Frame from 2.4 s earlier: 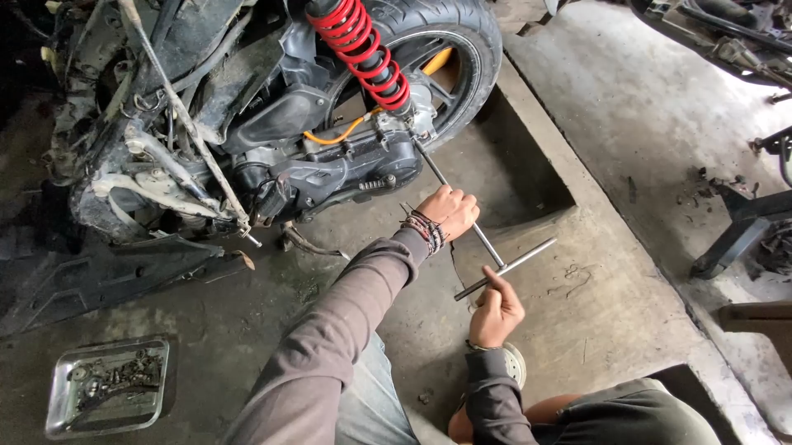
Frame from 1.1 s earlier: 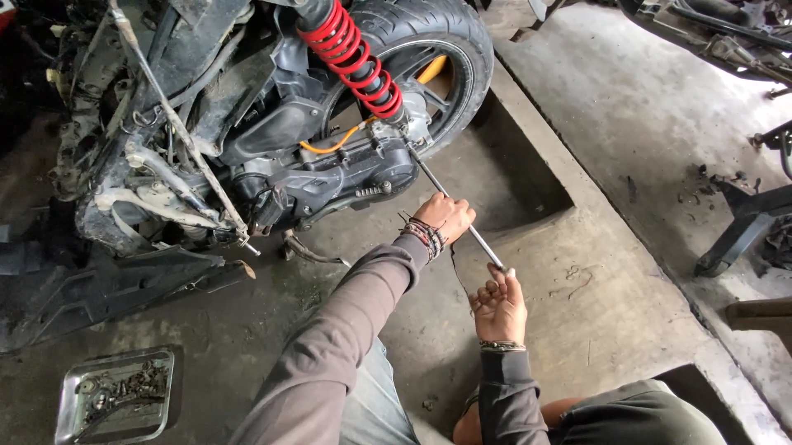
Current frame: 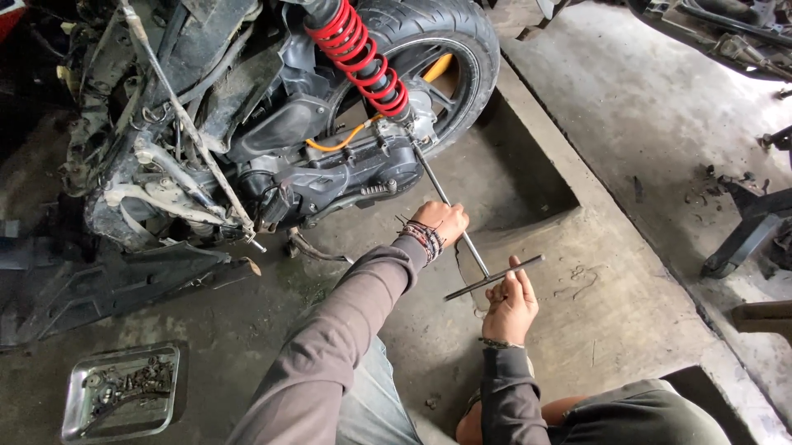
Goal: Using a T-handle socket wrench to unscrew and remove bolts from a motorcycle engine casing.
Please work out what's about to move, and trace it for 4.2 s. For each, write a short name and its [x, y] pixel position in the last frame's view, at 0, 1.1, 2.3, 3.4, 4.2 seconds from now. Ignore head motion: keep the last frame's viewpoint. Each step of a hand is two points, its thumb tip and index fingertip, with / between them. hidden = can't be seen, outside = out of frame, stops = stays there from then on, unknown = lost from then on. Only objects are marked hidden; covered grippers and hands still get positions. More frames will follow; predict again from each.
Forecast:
steel T-handle socket wrench: [458, 224] [461, 227] [464, 238] [260, 354] [268, 345]
left hand: [454, 219]/[453, 224] [453, 219]/[458, 218] [434, 155]/[437, 156] [225, 402]/[229, 400] [225, 380]/[229, 380]
right hand: [509, 273]/[515, 257] [490, 276]/[486, 265] [501, 268]/[492, 263] [287, 346]/[289, 344] [291, 341]/[298, 334]

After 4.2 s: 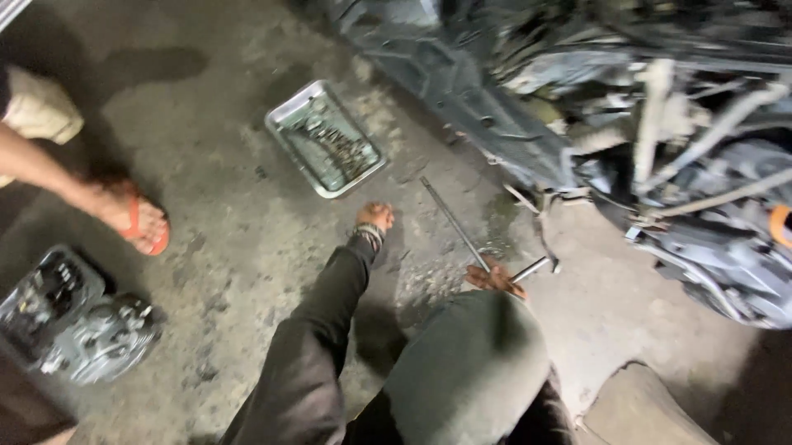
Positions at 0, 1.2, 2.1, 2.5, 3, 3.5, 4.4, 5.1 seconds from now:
steel T-handle socket wrench: [464, 239] [724, 382] [698, 362] [730, 387] [748, 387] [748, 388] [714, 363] [711, 374]
left hand: [389, 205]/[389, 208] [697, 379]/[695, 349] [658, 348]/[656, 324] [647, 334]/[642, 314] outside outside [698, 398]/[707, 403] [690, 390]/[682, 391]
right hand: [490, 263]/[483, 257] [707, 428]/[704, 406] [679, 405]/[679, 386] [720, 428]/[718, 408] [701, 415]/[710, 410] [672, 437]/[625, 400] [696, 427]/[667, 411] [688, 422]/[694, 433]

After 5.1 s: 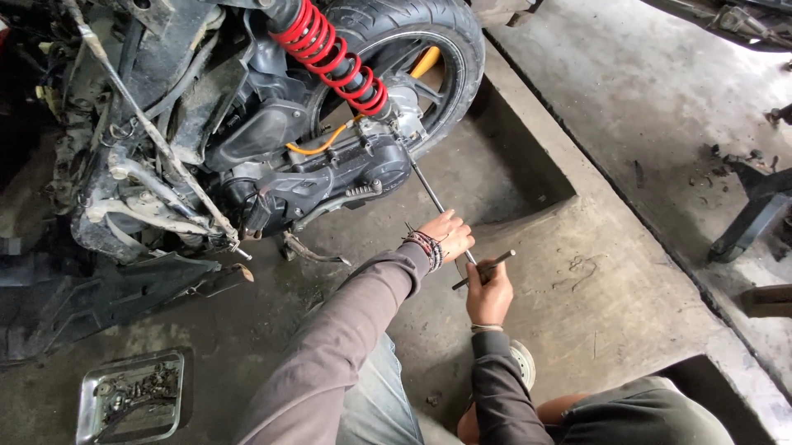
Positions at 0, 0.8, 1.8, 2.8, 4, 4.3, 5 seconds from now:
right hand: [470, 264]/[480, 264] [487, 267]/[495, 259] [482, 263]/[474, 259] [486, 268]/[495, 259] [457, 298]/[450, 285] [492, 265]/[495, 259] [487, 272]/[464, 268]

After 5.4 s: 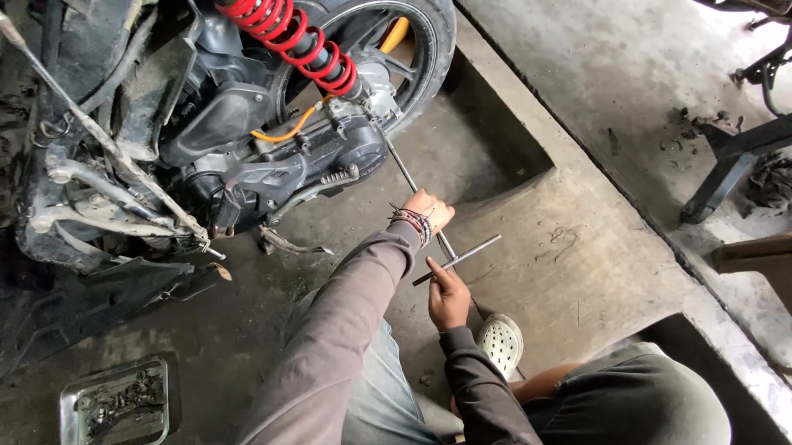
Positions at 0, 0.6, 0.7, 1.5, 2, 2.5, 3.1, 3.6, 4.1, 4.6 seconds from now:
right hand: [437, 279]/[430, 257] [458, 263]/[454, 248] [435, 277]/[428, 259] [466, 250]/[466, 240] [466, 252]/[466, 244] [460, 254]/[462, 240] [475, 249]/[483, 237] [481, 257]/[458, 255] [445, 284]/[438, 269] [447, 278]/[439, 258]

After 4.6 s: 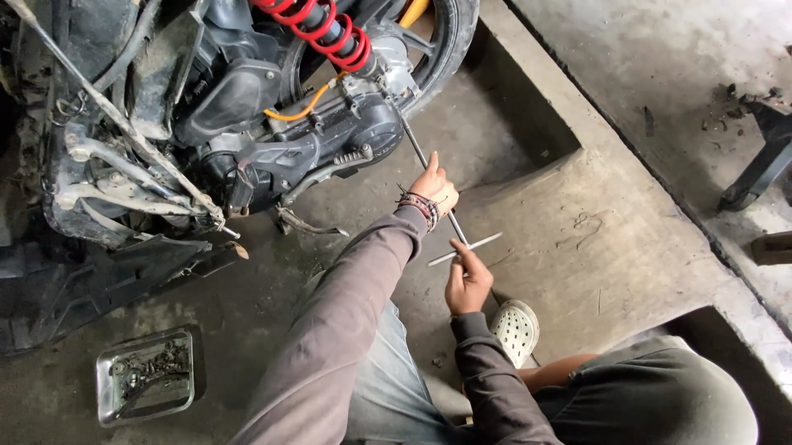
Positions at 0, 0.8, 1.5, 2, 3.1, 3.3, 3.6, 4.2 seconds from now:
steel T-handle socket wrench: [438, 192] [443, 196] [439, 189] [438, 196] [484, 205] [473, 198] [476, 197] [447, 222]
left hand: [446, 196]/[440, 197] [452, 190]/[446, 194] [446, 190]/[441, 194] [445, 193]/[440, 197] [420, 128]/[409, 122] [420, 125]/[412, 123] [436, 168]/[430, 171] [371, 233]/[375, 238]
right hand: [461, 261]/[453, 239] [460, 265]/[453, 248] [487, 253]/[479, 242] [458, 260]/[452, 247] [510, 246]/[490, 240] [502, 241]/[481, 235] [492, 242]/[474, 233] [461, 267]/[444, 258]

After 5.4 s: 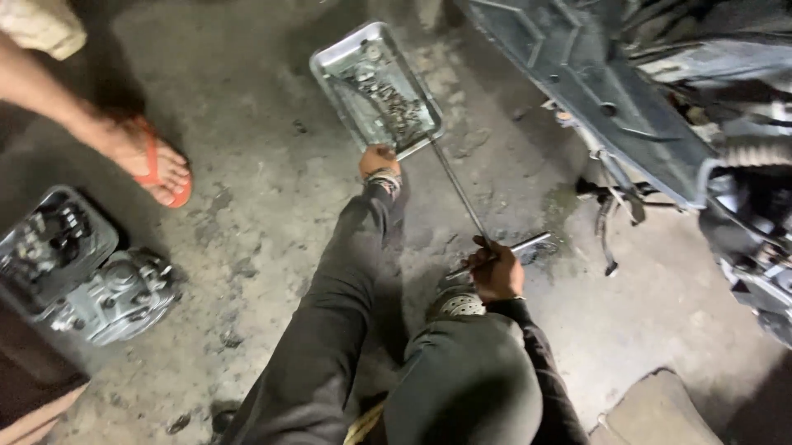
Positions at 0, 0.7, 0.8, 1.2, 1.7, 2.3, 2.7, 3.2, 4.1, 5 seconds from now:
steel T-handle socket wrench: [468, 205] [561, 289] [589, 315] [644, 366] [672, 375] [655, 383] [664, 370] [664, 353] [655, 347] [657, 348]
left hand: [386, 150]/[385, 149] [498, 211]/[489, 211] [552, 243]/[542, 237] [639, 342]/[624, 316] [662, 313]/[657, 297] [722, 305]/[727, 292] [710, 314]/[710, 283] [663, 342]/[672, 333] [660, 345]/[668, 338] [670, 349]/[671, 339]
right hand: [491, 242]/[475, 238] [569, 338]/[553, 322] [586, 362]/[572, 343] [615, 408]/[608, 386] [637, 412]/[632, 387] [631, 421]/[626, 401] [635, 416]/[629, 393] [644, 398]/[639, 375] [626, 389]/[624, 369] [624, 385]/[620, 367]

